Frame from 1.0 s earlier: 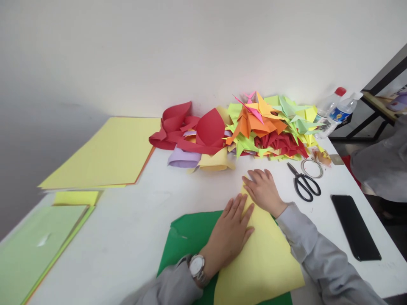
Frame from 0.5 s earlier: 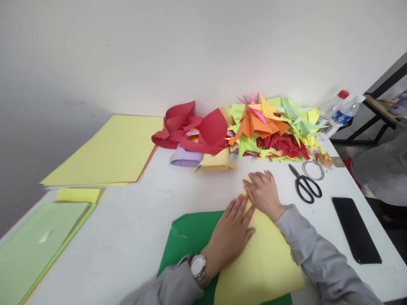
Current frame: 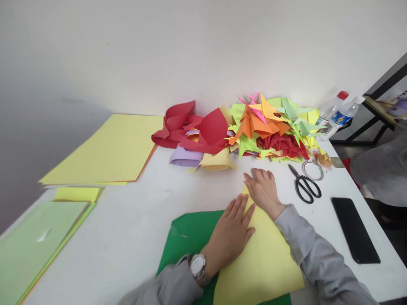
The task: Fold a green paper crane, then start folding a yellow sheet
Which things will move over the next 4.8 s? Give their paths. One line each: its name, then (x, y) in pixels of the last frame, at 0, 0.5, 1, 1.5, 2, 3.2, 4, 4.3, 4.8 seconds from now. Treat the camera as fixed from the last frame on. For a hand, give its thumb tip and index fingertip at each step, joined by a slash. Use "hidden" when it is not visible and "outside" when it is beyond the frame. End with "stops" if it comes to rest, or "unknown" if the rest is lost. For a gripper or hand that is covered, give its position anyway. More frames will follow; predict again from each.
left hand: (251, 227)/(254, 206) (251, 227)/(255, 205) (252, 227)/(254, 206) (252, 227)/(254, 206) (253, 228)/(253, 206) (254, 226)/(256, 206) (248, 216)/(249, 201) (247, 216)/(245, 199) (249, 217)/(246, 199)
right hand: (246, 181)/(244, 175) (249, 181)/(244, 177) (241, 186)/(245, 178) (243, 188)/(241, 188) (243, 195)/(240, 193) (246, 188)/(242, 185) stops

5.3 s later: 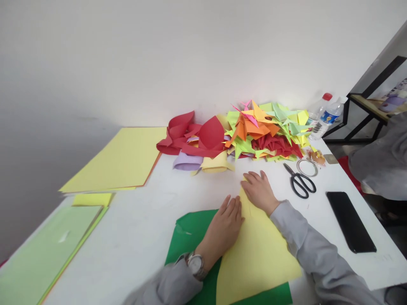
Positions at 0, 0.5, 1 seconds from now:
partly folded yellow paper sheet: (256, 247) (254, 236) (253, 236)
left hand: (242, 216)/(242, 203) (243, 206)/(245, 195) (232, 220)/(240, 208)

